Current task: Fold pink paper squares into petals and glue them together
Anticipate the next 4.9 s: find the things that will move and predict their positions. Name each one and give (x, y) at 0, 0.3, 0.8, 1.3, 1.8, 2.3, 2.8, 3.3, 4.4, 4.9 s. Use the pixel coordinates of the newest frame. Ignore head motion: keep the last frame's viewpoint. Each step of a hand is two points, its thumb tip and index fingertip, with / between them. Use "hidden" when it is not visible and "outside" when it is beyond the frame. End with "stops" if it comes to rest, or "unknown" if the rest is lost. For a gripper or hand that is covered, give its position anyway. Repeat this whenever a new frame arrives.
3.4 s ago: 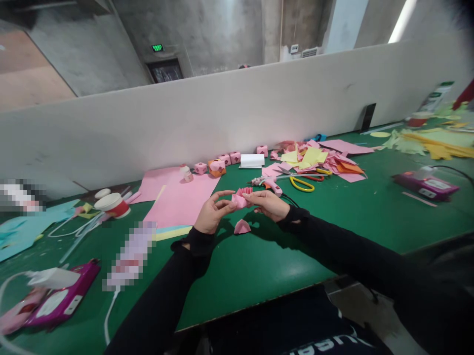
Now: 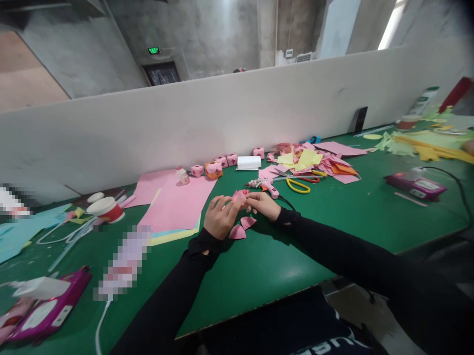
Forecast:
left hand: (241, 209)/(244, 199) (233, 202)/(228, 191) (223, 198)/(219, 192) (223, 199)/(221, 196) (223, 200)/(224, 198) (224, 197)/(223, 198) (233, 201)/(224, 202) (234, 201)/(225, 196) (218, 197)/(215, 200) (221, 198)/(218, 201)
right hand: (242, 202)/(240, 204) (240, 206)/(239, 201) (240, 208)/(237, 201) (246, 200)/(249, 201) (243, 201)/(248, 205) (242, 198)/(248, 203) (244, 195)/(248, 201) (240, 201)/(243, 206) (243, 200)/(240, 193) (244, 200)/(240, 193)

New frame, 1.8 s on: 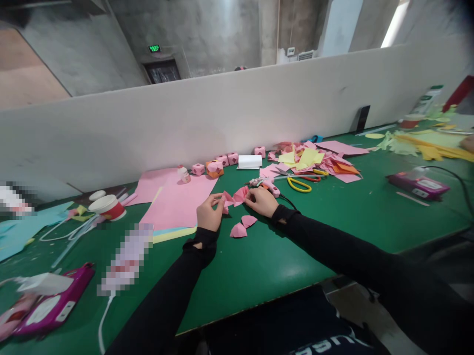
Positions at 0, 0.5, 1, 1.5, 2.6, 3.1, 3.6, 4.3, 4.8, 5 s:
left hand: (225, 198)/(225, 196) (226, 195)/(225, 196) (235, 199)/(225, 200) (235, 199)/(226, 194) (219, 195)/(217, 198) (223, 196)/(219, 199) (235, 201)/(232, 203) (233, 197)/(230, 207) (241, 206)/(238, 203) (237, 203)/(238, 201)
right hand: (244, 199)/(249, 203) (243, 196)/(249, 201) (246, 193)/(250, 199) (242, 199)/(245, 204) (245, 199)/(241, 191) (246, 198)/(241, 192) (236, 205)/(243, 210) (237, 207)/(246, 210) (240, 205)/(247, 208) (240, 204)/(243, 202)

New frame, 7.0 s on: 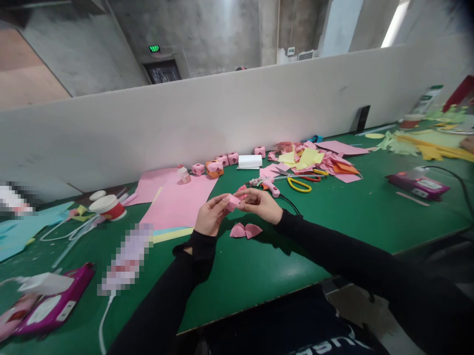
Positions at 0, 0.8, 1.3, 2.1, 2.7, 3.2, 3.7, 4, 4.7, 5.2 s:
left hand: (232, 199)/(230, 196) (233, 199)/(230, 196) (232, 199)/(229, 196) (235, 202)/(231, 193) (243, 209)/(239, 196) (242, 207)/(239, 197) (234, 202)/(233, 193) (230, 199)/(230, 192) stops
right hand: (238, 208)/(234, 197) (238, 209)/(235, 196) (239, 203)/(236, 195) (239, 200)/(239, 203) (239, 197)/(242, 201) (238, 196)/(241, 201) (240, 189)/(241, 202) (236, 197)/(237, 203) (236, 203)/(240, 206) (236, 203)/(240, 206)

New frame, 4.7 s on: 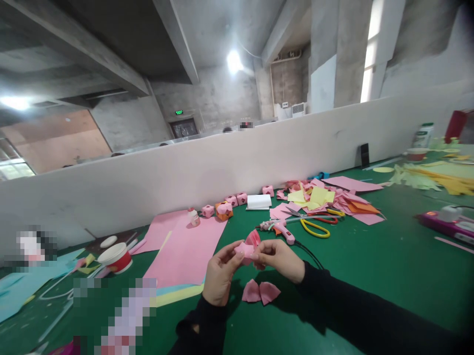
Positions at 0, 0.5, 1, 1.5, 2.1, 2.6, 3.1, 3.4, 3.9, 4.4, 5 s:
pink paper petal: (247, 252) (246, 252) (246, 252) (249, 256) (245, 253) (248, 257) (251, 263) (252, 257) (249, 255) (247, 251) (245, 254)
left hand: (245, 253)/(242, 242) (244, 252)/(242, 242) (245, 252)/(242, 243) (251, 259)/(248, 243) (252, 259)/(242, 240) (256, 264)/(246, 242) (258, 272)/(248, 241) (255, 264)/(247, 240) (250, 258)/(243, 239) (251, 258)/(239, 238) (253, 259)/(242, 236)
right hand: (252, 259)/(256, 260) (252, 259)/(256, 260) (253, 257)/(257, 261) (252, 253)/(257, 258) (255, 252)/(250, 244) (254, 254)/(252, 254) (254, 263)/(259, 266) (256, 257)/(260, 261) (253, 260)/(254, 263) (252, 261)/(250, 254) (257, 261)/(247, 248)

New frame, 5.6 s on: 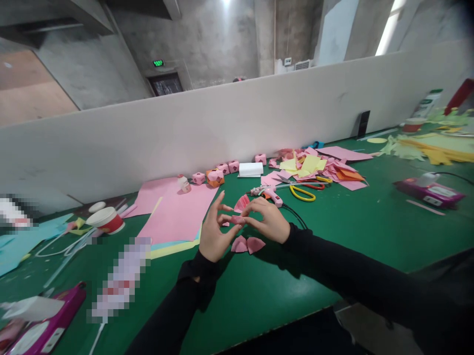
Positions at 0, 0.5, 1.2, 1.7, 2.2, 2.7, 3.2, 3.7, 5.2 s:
pink paper petal: (238, 220) (236, 215) (234, 210) (231, 211) (234, 214) (236, 216) (239, 221) (239, 218) (248, 221)
left hand: (241, 225)/(225, 194) (243, 223)/(230, 196) (237, 216)/(230, 200) (234, 215)/(223, 198) (240, 219)/(229, 199) (240, 220)/(226, 196) (243, 228)/(228, 194) (235, 217)/(228, 196) (230, 211)/(230, 211)
right hand: (239, 220)/(242, 221) (242, 214)/(246, 217) (239, 215)/(240, 218) (239, 216)/(238, 213) (242, 215)/(237, 207) (241, 216)/(238, 213) (241, 220)/(243, 222) (242, 217)/(245, 221) (247, 211)/(254, 221)

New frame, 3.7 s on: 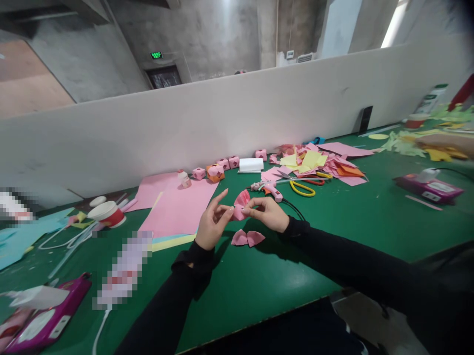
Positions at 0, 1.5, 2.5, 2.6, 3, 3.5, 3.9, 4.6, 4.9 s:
pink paper petal: (239, 212) (247, 215) (250, 222) stops
pink paper petal: hidden hidden hidden hidden (238, 198) (245, 201) (245, 204) (239, 203) (241, 202)
left hand: (234, 211)/(227, 190) (230, 205)/(230, 205) (239, 203)/(234, 193) (239, 203)/(235, 192) (235, 201)/(229, 191) (245, 206)/(236, 194) (243, 207)/(235, 196) (238, 205)/(232, 196) (239, 205)/(233, 196)
right hand: (241, 211)/(244, 215) (247, 205)/(253, 215) (250, 211)/(256, 215) (250, 211)/(255, 215) (251, 208)/(254, 211) (245, 202)/(245, 197) (245, 205)/(245, 203) (249, 202)/(251, 204) (245, 207)/(245, 201)

